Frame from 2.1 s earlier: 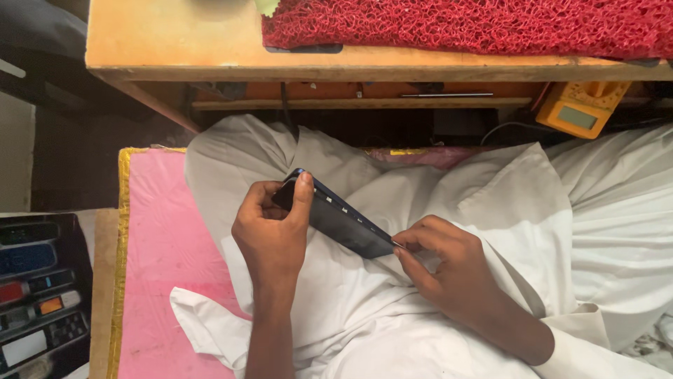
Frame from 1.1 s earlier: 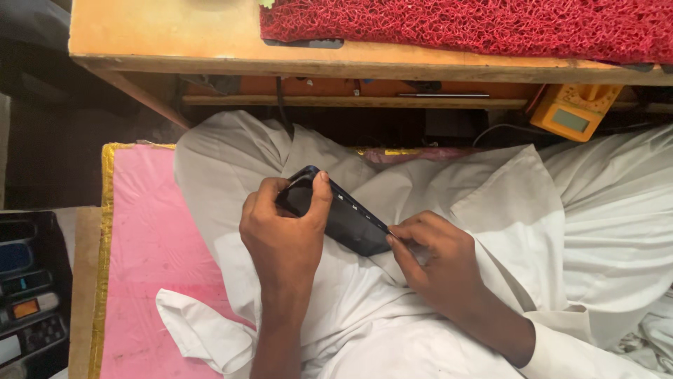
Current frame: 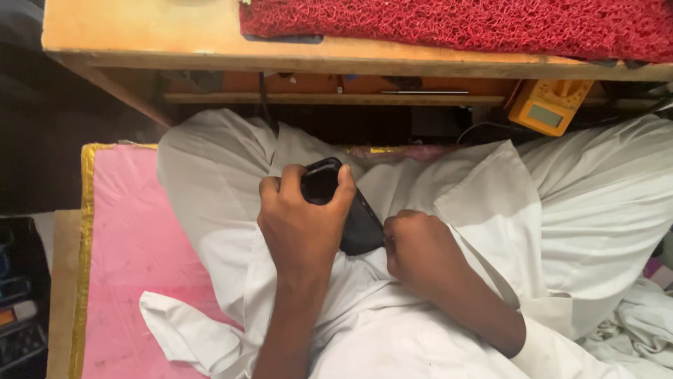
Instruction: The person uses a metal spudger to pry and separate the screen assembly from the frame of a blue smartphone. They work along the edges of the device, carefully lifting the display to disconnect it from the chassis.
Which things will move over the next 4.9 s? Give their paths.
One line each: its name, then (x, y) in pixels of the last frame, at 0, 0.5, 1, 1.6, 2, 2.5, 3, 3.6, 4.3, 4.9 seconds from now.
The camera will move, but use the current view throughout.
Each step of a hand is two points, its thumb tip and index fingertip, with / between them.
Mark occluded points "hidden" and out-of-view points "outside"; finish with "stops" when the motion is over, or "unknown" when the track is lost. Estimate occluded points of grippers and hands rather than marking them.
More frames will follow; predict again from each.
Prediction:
blue smartphone: (345, 208) (344, 202) (340, 204) (339, 198) (335, 202) (350, 224) (370, 221) (369, 212) (350, 202) (188, 208)
thin metal prying blade: hidden (395, 232) (394, 230) (392, 228) (391, 226) (411, 225) (433, 225) (431, 225) (412, 225) (339, 210)
left hand: (345, 168)/(305, 170) (332, 164)/(299, 166) (325, 162)/(295, 167) (320, 157)/(295, 174) (312, 173)/(294, 171) (322, 208)/(311, 200) (367, 235)/(335, 202) (373, 222)/(347, 197) (360, 200)/(331, 183) (187, 200)/(150, 208)
right hand: (397, 241)/(393, 240) (397, 239)/(394, 233) (402, 237)/(397, 233) (388, 220)/(385, 219) (398, 234)/(394, 231) (402, 243)/(395, 237) (428, 217)/(421, 223) (424, 232)/(421, 223) (407, 228)/(405, 220) (261, 197)/(252, 190)

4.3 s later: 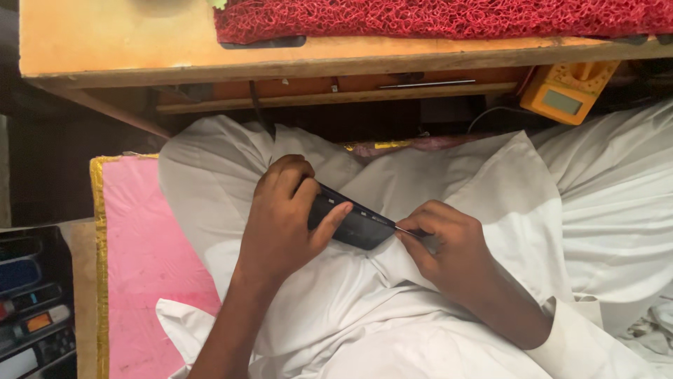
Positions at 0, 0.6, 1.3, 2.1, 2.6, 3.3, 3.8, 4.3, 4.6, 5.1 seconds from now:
blue smartphone: (336, 213) (165, 230) (148, 235) (160, 230) (167, 228) (170, 232) (175, 229) (169, 233) (170, 228) (184, 228)
thin metal prying blade: (406, 232) (326, 221) (218, 206) (232, 196) hidden hidden hidden hidden hidden hidden
left hand: (348, 209)/(315, 193) (163, 222)/(124, 233) (161, 232)/(126, 242) (178, 219)/(148, 239) (192, 221)/(161, 237) (187, 225)/(158, 242) (194, 227)/(162, 240) (185, 223)/(156, 238) (185, 226)/(153, 235) (198, 227)/(167, 240)
right hand: (400, 235)/(399, 226) (241, 214)/(230, 207) (221, 203)/(218, 206) (240, 197)/(233, 196) (239, 204)/(227, 200) (238, 204)/(232, 201) (265, 208)/(259, 202) (256, 204)/(250, 203) (257, 210)/(244, 205) (269, 213)/(254, 204)

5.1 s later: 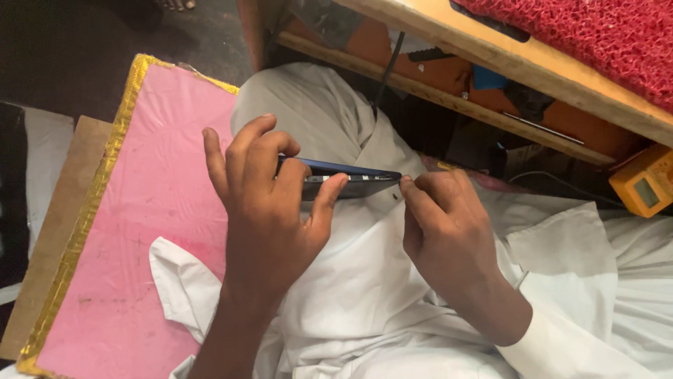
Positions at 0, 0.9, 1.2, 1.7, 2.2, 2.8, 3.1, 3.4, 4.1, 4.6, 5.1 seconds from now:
blue smartphone: (330, 176) (335, 167) (340, 167) (347, 167) (340, 163) (341, 170) (349, 167) (350, 170) (369, 202) outside outside
thin metal prying blade: hidden hidden hidden hidden hidden hidden hidden hidden (638, 116) outside hidden
left hand: (342, 181)/(309, 180) (354, 170)/(325, 157) (358, 171)/(330, 163) (358, 172)/(330, 166) (360, 164)/(334, 146) (357, 166)/(331, 152) (359, 176)/(335, 171) (360, 179)/(337, 174) (366, 195)/(336, 181) (532, 345)/(499, 329) (542, 330)/(510, 326)
right hand: (405, 198)/(400, 182) (404, 180)/(397, 170) (414, 183)/(406, 172) (412, 185)/(406, 172) (409, 192)/(403, 179) (407, 185)/(402, 177) (421, 194)/(411, 185) (423, 199)/(415, 189) (589, 130)/(603, 91) outside outside

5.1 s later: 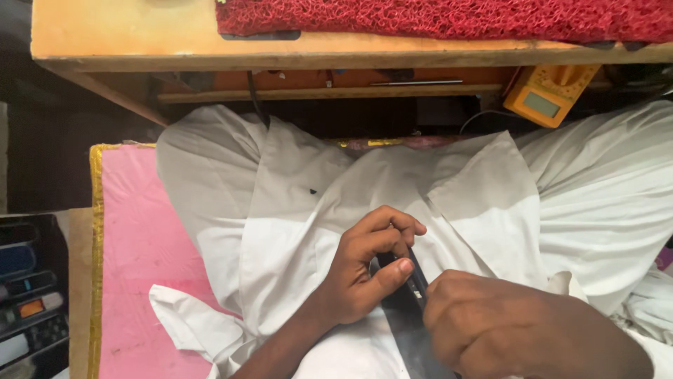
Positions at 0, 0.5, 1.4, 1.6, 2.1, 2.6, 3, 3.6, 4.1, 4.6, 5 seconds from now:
blue smartphone: (410, 311) (412, 321) (401, 324) (357, 305) (393, 215) (411, 239) (416, 248) (406, 230) (421, 208) (434, 182) (433, 167)
left hand: (404, 268)/(393, 272) (407, 272)/(399, 276) (382, 261)/(382, 268) (342, 212)/(359, 235) (365, 204)/(404, 209) (432, 284)/(407, 259) (442, 306)/(409, 275) (427, 266)/(419, 249) (443, 237)/(429, 233) (438, 203)/(452, 213) (448, 177)/(461, 171)
right hand: outside outside (445, 378)/(426, 319) (397, 323)/(379, 228) (414, 276)/(422, 163) (427, 292)/(426, 172) (440, 306)/(429, 184) (451, 320)/(428, 196) (543, 172)/(582, 14) outside (567, 21)/outside

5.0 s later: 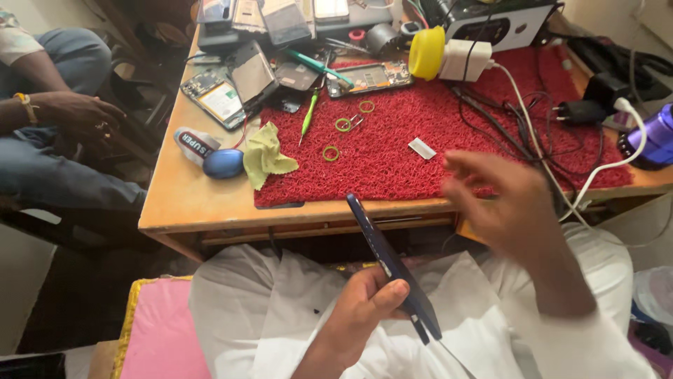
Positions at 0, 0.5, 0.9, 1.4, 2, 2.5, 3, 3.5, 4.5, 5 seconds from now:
blue smartphone: (393, 268) (375, 124) (396, 115) (427, 132) (423, 126) (413, 128) (371, 99) (395, 111) (391, 176) (390, 172)
thin metal prying blade: (422, 148) (422, 148) (422, 148) hidden hidden hidden (421, 134) (429, 139) (449, 151) (448, 149)
left hand: (400, 276)/(415, 268) (403, 148)/(402, 141) (414, 132)/(427, 147) (446, 166)/(394, 178) (438, 151)/(430, 98) (425, 149)/(421, 99) (382, 121)/(368, 74) (388, 138)/(379, 137) (378, 184)/(384, 187) (379, 177)/(385, 186)
right hand: (441, 191)/(448, 157) (420, 137)/(431, 123) (433, 190)/(409, 121) (434, 211)/(423, 127) (427, 197)/(429, 108) (425, 190)/(417, 108) (427, 136)/(437, 129) (432, 157)/(439, 154) (458, 146)/(437, 146) (456, 148)/(436, 143)

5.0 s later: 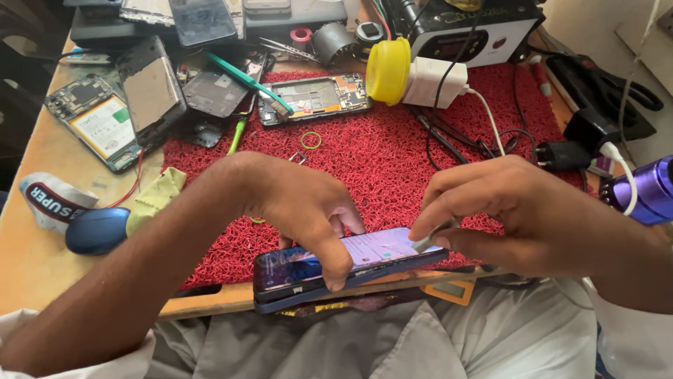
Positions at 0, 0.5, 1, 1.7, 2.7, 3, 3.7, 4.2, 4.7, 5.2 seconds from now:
blue smartphone: (350, 266) (348, 264) (347, 262) (345, 262) (344, 261) (348, 264) (350, 272) (355, 276) (345, 283) (348, 285)
thin metal prying blade: (431, 237) (421, 242) (416, 244) hidden (427, 253) (454, 236) (451, 236) hidden hidden hidden
left hand: (333, 288)/(344, 276) (331, 281)/(340, 276) (333, 279)/(341, 279) (340, 270)/(336, 279) (340, 269)/(345, 276) (335, 277)/(340, 276) (336, 286)/(337, 270) (341, 299)/(332, 276) (343, 311)/(311, 270) (345, 310)/(310, 271)
right hand: (444, 249)/(417, 240) (443, 249)/(414, 242) (442, 248)/(412, 240) (446, 252)/(421, 242) (442, 278)/(429, 260) (460, 248)/(443, 232) (460, 250)/(439, 245) (462, 260)/(443, 258) (462, 272)/(437, 272) (456, 288)/(430, 269)

